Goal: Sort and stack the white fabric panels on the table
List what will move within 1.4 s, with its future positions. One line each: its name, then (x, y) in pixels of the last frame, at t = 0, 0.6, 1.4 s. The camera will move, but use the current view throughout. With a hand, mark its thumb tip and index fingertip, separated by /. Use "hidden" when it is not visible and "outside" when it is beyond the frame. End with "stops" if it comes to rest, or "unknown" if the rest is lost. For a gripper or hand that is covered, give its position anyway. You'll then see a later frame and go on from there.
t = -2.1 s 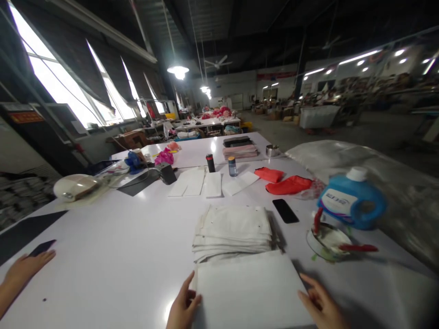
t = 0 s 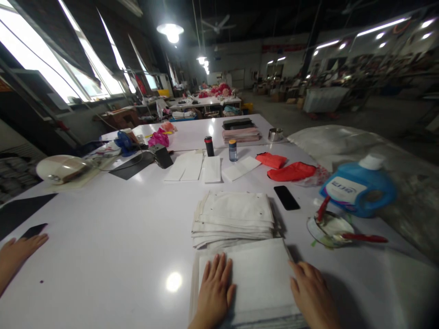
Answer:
left hand: (230, 284)/(232, 262) (222, 282)/(217, 256) (200, 213)/(198, 212)
right hand: (295, 276)/(287, 263) (262, 273)/(263, 249) (264, 213)/(268, 212)

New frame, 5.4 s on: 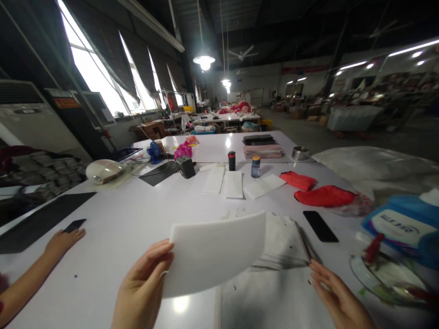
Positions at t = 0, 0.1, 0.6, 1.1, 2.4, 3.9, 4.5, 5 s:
white foam sheet: (216, 253) (247, 271) (281, 314) (280, 316) (282, 321) (277, 316) (276, 295) (276, 295)
white fabric panel with snaps: (276, 238) (276, 238) (276, 238) (276, 238) (276, 238) (276, 238) (264, 228) (294, 257)
left hand: (168, 261)/(166, 251) (191, 268)/(189, 257) (227, 311)/(224, 289) (228, 313)/(227, 297) (232, 314)/(227, 298) outside/(248, 289) (226, 233)/(225, 232) (224, 282)/(217, 283)
right hand: (315, 287)/(312, 268) (325, 277)/(319, 260) (336, 307)/(332, 291) (335, 313)/(329, 296) (336, 315)/(327, 299) (304, 307)/(303, 279) (300, 241)/(302, 241) (347, 278)/(343, 278)

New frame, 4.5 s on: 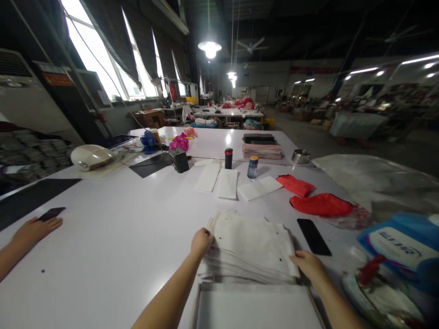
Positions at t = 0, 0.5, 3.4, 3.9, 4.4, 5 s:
white fabric panel with snaps: (251, 245) (269, 298) hidden hidden hidden hidden
white foam sheet: (260, 187) (260, 187) (271, 315) outside outside outside
left hand: (212, 238)/(211, 236) (198, 303)/(191, 301) (188, 300)/(197, 294) outside/(194, 328) outside outside
right hand: (291, 254)/(294, 254) (343, 312)/(337, 308) unknown

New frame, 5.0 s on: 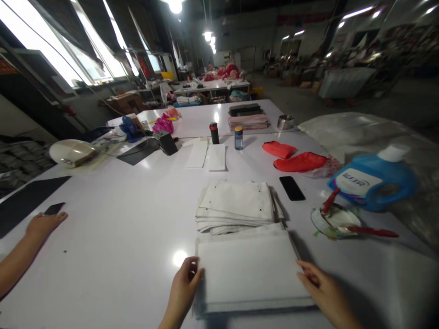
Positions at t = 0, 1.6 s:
white foam sheet: (248, 270) (245, 239)
left hand: (202, 267)/(199, 262) (206, 229)/(205, 214)
right hand: (300, 273)/(297, 264) (280, 223)/(276, 218)

